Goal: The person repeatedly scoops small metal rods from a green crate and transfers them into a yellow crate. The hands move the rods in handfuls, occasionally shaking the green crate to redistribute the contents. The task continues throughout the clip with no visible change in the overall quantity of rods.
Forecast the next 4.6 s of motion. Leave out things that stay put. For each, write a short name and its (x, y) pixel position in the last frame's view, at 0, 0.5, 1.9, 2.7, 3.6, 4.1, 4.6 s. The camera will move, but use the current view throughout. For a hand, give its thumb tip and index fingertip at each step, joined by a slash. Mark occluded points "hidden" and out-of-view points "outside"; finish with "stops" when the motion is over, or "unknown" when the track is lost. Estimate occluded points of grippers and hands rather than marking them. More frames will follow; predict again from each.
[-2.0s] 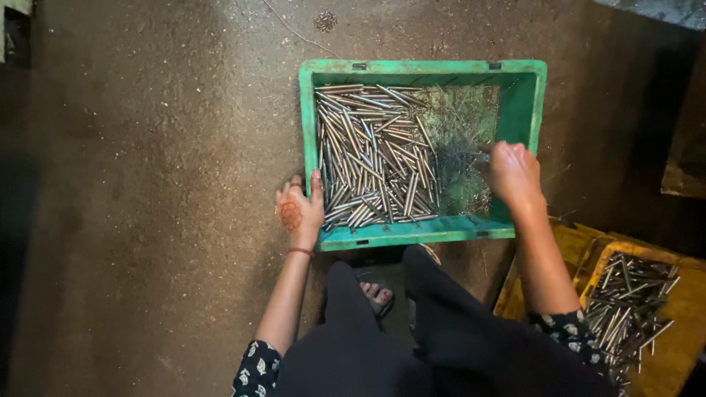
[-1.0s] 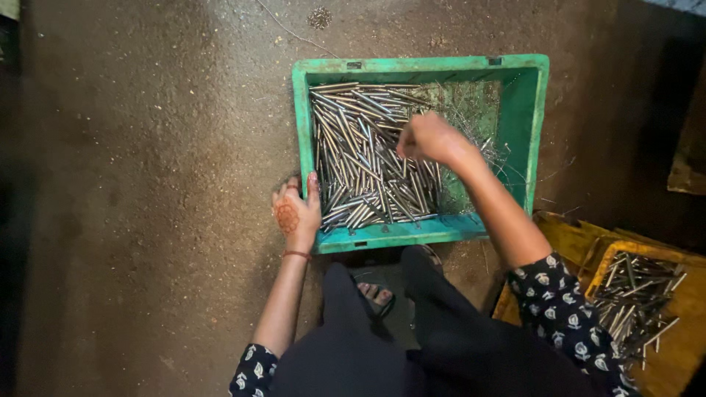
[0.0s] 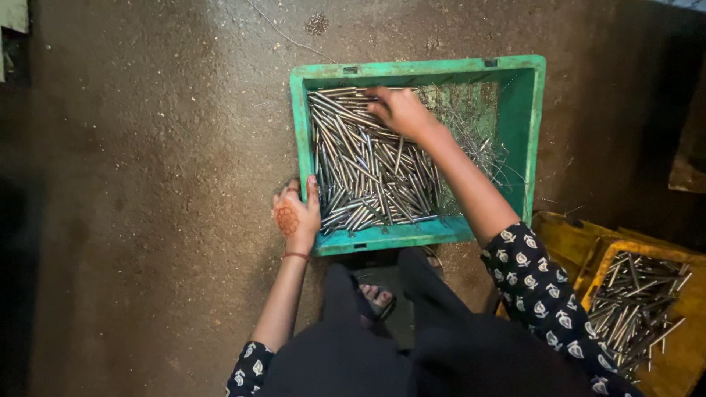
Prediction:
bundle of metal rods: hidden hidden hidden hidden hidden (322, 142) (345, 198)
left hand: (313, 180)/(301, 186) (311, 182)/(301, 190) (313, 179)/(299, 185) (343, 182)/(334, 163) (345, 164)/(344, 163) (310, 137)/(318, 138) (331, 170)/(338, 177)
right hand: (369, 108)/(367, 93) (367, 101)/(361, 98) (463, 146)/(456, 129) (434, 194)/(433, 175) (387, 207)/(390, 177) (398, 196)/(399, 193) (386, 181)/(390, 177)

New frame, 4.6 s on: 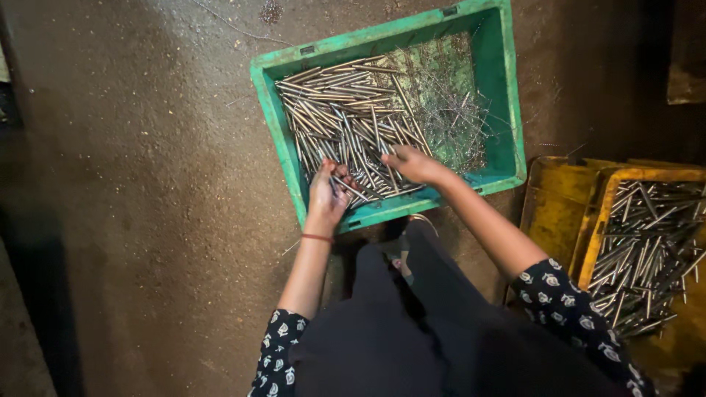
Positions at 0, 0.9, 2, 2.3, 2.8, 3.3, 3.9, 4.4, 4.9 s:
bundle of metal rods: (344, 183) (352, 169) (339, 166) (337, 162) (339, 160) (389, 177) (332, 176) (328, 183) (333, 184)
left hand: (325, 158)/(334, 164) (342, 159)/(352, 152) (330, 157)/(323, 137) (339, 159)/(330, 139) (350, 153)/(331, 132) (412, 180)/(398, 156) (330, 163)/(336, 167) (327, 168)/(329, 171) (334, 170)/(339, 168)
right hand: (383, 158)/(387, 155) (364, 160)/(354, 143) (358, 192)/(367, 181) (363, 188)/(368, 180) (427, 128)/(404, 130) (446, 140)/(389, 127) (414, 158)/(418, 148) (403, 144)/(411, 139) (426, 163)/(431, 170)

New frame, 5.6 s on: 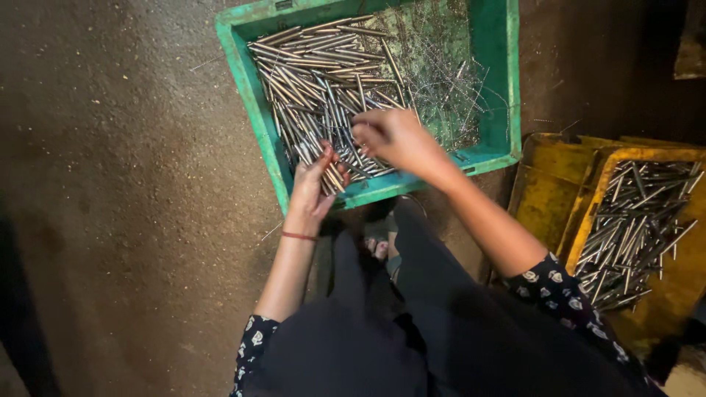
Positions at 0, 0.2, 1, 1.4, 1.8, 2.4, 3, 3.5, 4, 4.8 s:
bundle of metal rods: (322, 167) (307, 161) (306, 163) (305, 164) (306, 168) (308, 164) (310, 165) (339, 170) (345, 169) (311, 167)
few metal rods: hidden hidden (392, 138) (412, 144) (383, 145) (392, 149) (401, 153) (381, 164) hidden hidden
left hand: (326, 149)/(330, 146) (313, 146)/(313, 142) (312, 146)/(313, 141) (310, 149)/(311, 144) (312, 152)/(312, 146) (314, 148)/(314, 145) (313, 149)/(314, 146) (343, 158)/(351, 148) (337, 155)/(345, 149) (308, 149)/(313, 151)
right hand: (357, 137)/(358, 129) (393, 161)/(400, 149) (413, 144)/(408, 138) (406, 166)/(397, 155) (395, 136)/(382, 161) (404, 161)/(413, 153) (397, 154)/(397, 162) (367, 162)/(370, 181) (375, 155)/(371, 140) (370, 164)/(370, 154)

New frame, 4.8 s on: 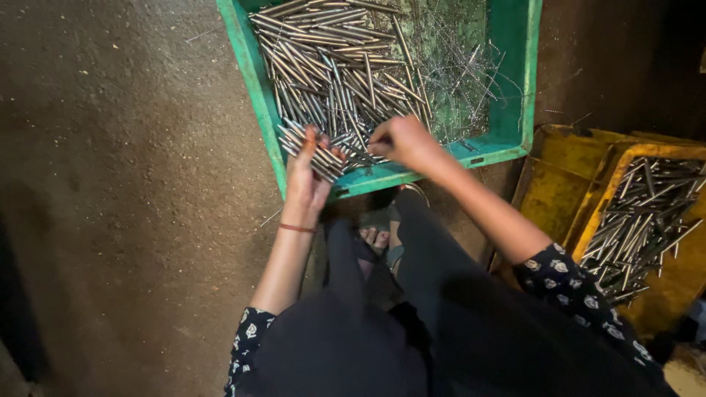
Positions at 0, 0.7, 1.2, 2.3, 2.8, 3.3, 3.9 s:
bundle of metal rods: (312, 151) (291, 150) (328, 154) (307, 158) (313, 158) stops
small handful of metal rods: hidden hidden hidden hidden hidden (353, 101) (408, 93)
left hand: (309, 132)/(315, 134) (285, 131)/(292, 133) (335, 143)/(339, 132) (308, 141)/(310, 136) (318, 144)/(318, 139) stops
right hand: (372, 150)/(372, 140) (384, 138)/(386, 130) (354, 161)/(348, 152) (351, 113)/(368, 76) (356, 106)/(363, 98) (361, 114)/(371, 99) (409, 75)/(393, 75)

